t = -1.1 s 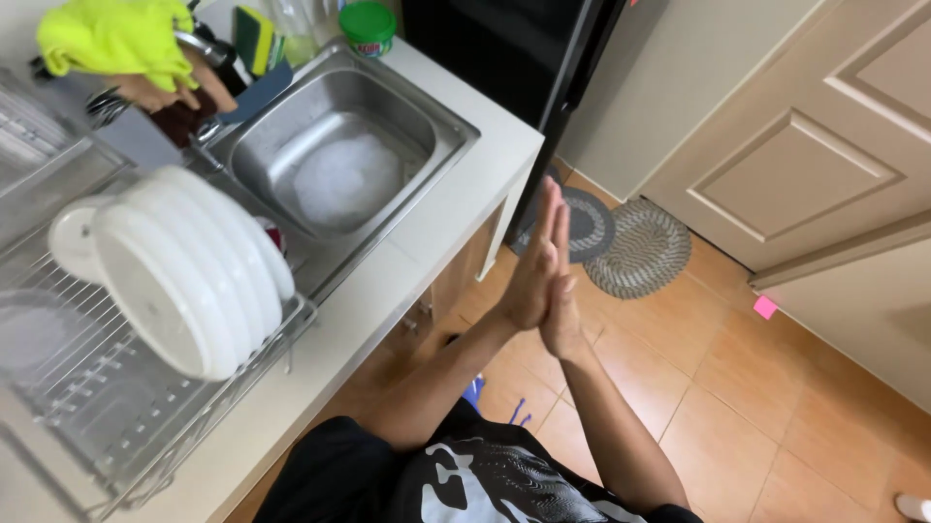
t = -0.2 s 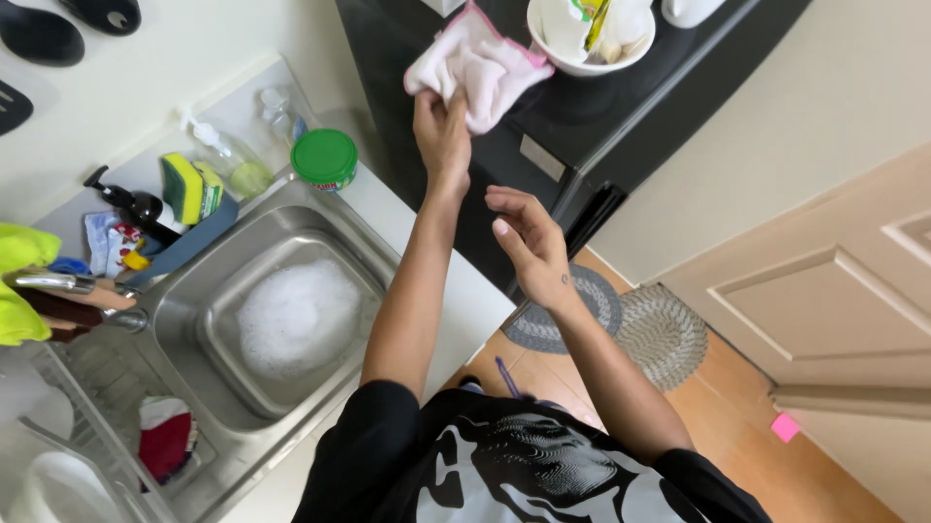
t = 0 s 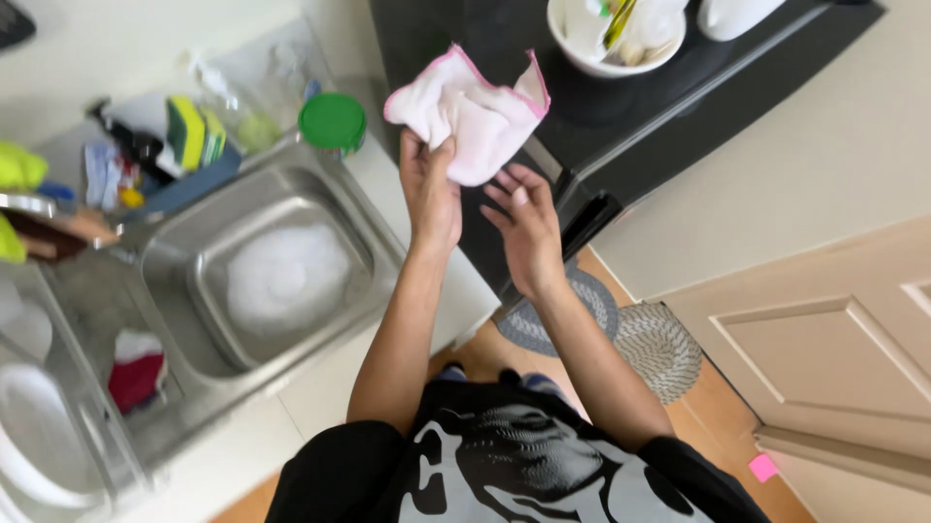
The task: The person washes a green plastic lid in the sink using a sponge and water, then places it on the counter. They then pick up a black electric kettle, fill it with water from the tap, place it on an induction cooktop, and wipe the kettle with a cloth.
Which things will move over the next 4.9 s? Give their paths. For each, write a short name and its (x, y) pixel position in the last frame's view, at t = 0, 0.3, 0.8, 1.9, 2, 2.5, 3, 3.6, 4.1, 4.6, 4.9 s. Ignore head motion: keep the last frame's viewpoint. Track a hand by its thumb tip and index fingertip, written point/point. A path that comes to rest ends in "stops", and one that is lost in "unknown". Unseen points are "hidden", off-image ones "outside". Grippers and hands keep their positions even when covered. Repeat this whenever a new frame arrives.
pale pink cloth with pink trim: (468, 116) (440, 255) outside outside outside outside outside outside outside outside outside
left hand: (448, 142)/(436, 117) (429, 286)/(395, 259) outside outside outside outside outside outside outside outside outside
right hand: (512, 196)/(509, 171) (512, 224)/(449, 216) (324, 491)/outside outside outside outside outside outside outside outside outside

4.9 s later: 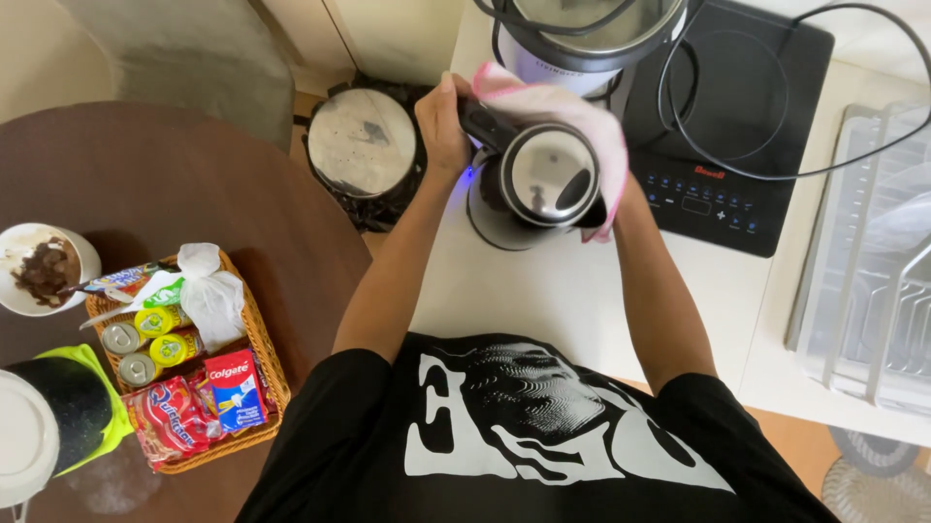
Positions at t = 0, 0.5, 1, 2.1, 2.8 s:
pale pink cloth with pink trim: (573, 116) (495, 185) (522, 94) (455, 147) (625, 202)
black electric kettle with steel lid: (534, 185) (541, 192) (548, 199) (551, 219) (548, 203)
left hand: (444, 79)/(472, 105) (451, 78)/(477, 100) (452, 90)/(457, 78) (552, 255)/(524, 211) (532, 250)/(509, 206)
right hand: (546, 136)/(526, 117) (501, 195)/(512, 121) (546, 82)/(522, 95) (447, 111)/(441, 142) (527, 237)/(524, 232)

